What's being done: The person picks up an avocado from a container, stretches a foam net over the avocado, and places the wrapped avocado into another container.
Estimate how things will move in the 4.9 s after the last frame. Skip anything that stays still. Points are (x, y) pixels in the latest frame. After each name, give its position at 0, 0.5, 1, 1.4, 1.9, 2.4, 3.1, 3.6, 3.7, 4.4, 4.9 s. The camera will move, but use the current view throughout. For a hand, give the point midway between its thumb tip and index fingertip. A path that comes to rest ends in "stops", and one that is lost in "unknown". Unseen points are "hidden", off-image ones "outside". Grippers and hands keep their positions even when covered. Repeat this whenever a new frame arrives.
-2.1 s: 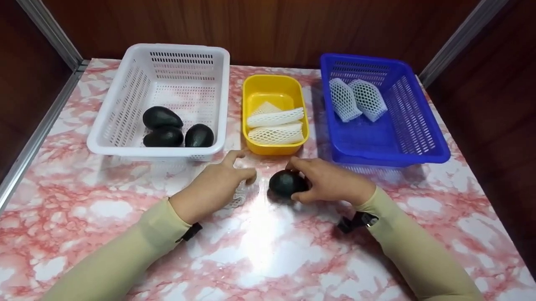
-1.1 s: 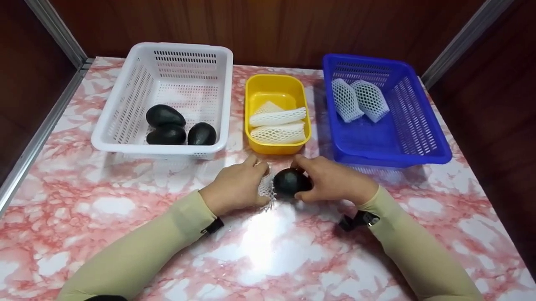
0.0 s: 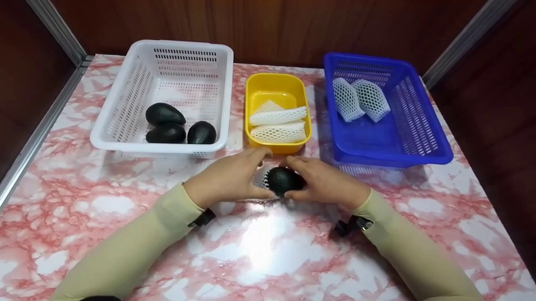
dark green avocado: (286, 181) (285, 181) (280, 180) (276, 180) (274, 182) (274, 180) (274, 182) (276, 182) (276, 182) (270, 186) (272, 188)
white foam net: (262, 181) (266, 181) (268, 182) (268, 182) (269, 183) (271, 181) (274, 182) (278, 182) (278, 182) (270, 186) (267, 188)
left hand: (277, 175) (279, 179) (282, 179) (280, 182) (271, 184) (276, 186) (268, 187) (283, 183) (283, 182) (273, 185) (247, 190)
right hand: (286, 180) (285, 179) (284, 181) (288, 179) (291, 179) (293, 178) (296, 180) (299, 181) (298, 179) (267, 185) (267, 188)

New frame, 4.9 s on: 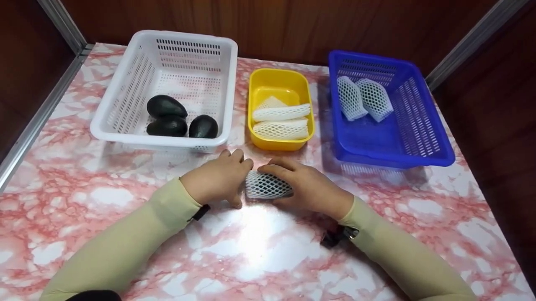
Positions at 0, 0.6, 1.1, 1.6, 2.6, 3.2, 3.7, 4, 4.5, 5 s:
dark green avocado: (273, 185) (287, 170) (297, 163) (302, 154) (308, 147) (301, 149) (297, 160) (295, 160) (321, 130) (370, 104)
white foam net: (268, 185) (281, 170) (293, 164) (301, 154) (308, 147) (298, 147) (290, 159) (288, 159) (317, 127) (368, 102)
right hand: (269, 185) (283, 167) (298, 150) (306, 138) (310, 138) (299, 146) (289, 160) (288, 162) (324, 126) (375, 104)

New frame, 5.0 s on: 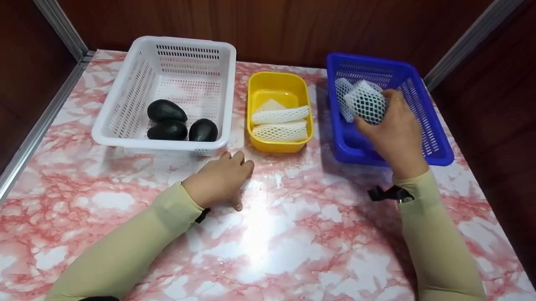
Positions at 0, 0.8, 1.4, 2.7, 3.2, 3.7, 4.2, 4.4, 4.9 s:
dark green avocado: (368, 105) (357, 133) stops
white foam net: (365, 103) (354, 132) (356, 132) (362, 135) stops
left hand: (248, 189) (248, 189) (248, 189) (247, 189) (261, 188) (242, 146) (196, 100) (184, 100) (172, 112)
right hand: (373, 104) (360, 124) (366, 115) (297, 190) stops

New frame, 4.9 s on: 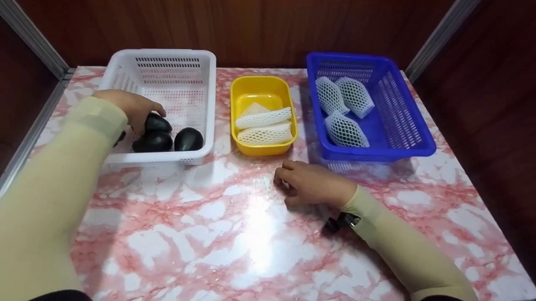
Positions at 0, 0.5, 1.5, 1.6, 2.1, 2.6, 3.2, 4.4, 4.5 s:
dark green avocado: (154, 123) (152, 118) (226, 133) (239, 150) (264, 187) (265, 194) (265, 192) (268, 190) (268, 190)
left hand: (155, 123) (153, 122) (234, 135) (246, 151) (269, 188) (272, 195) (271, 194) (271, 161) (272, 146)

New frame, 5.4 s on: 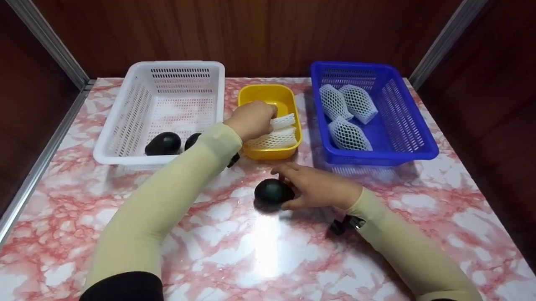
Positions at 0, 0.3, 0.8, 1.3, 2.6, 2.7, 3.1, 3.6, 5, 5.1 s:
white foam net: (278, 122) (277, 119) (279, 116) (267, 150) (248, 201) stops
left hand: (279, 122) (279, 116) (277, 117) (260, 153) (256, 194) (257, 193) (259, 193) (251, 191) (257, 190) (258, 189)

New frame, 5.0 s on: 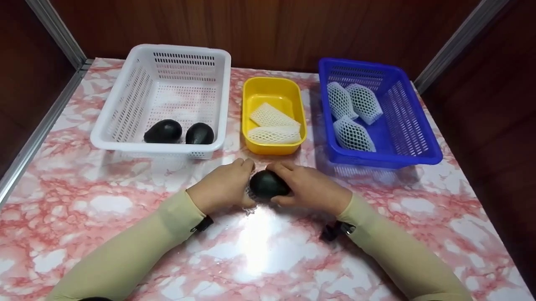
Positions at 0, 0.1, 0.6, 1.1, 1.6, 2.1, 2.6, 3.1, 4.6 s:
white foam net: (250, 194) (249, 194) (248, 189) (253, 186) (259, 186) (257, 184) (260, 182) (258, 184) (263, 183)
left hand: (258, 185) (259, 184) (257, 181) (263, 185) (272, 184) (263, 183) (269, 182) (265, 183) (262, 186)
right hand: (273, 182) (272, 182) (272, 181) (272, 181) (274, 181) (277, 181) (277, 179) (278, 179) (285, 180)

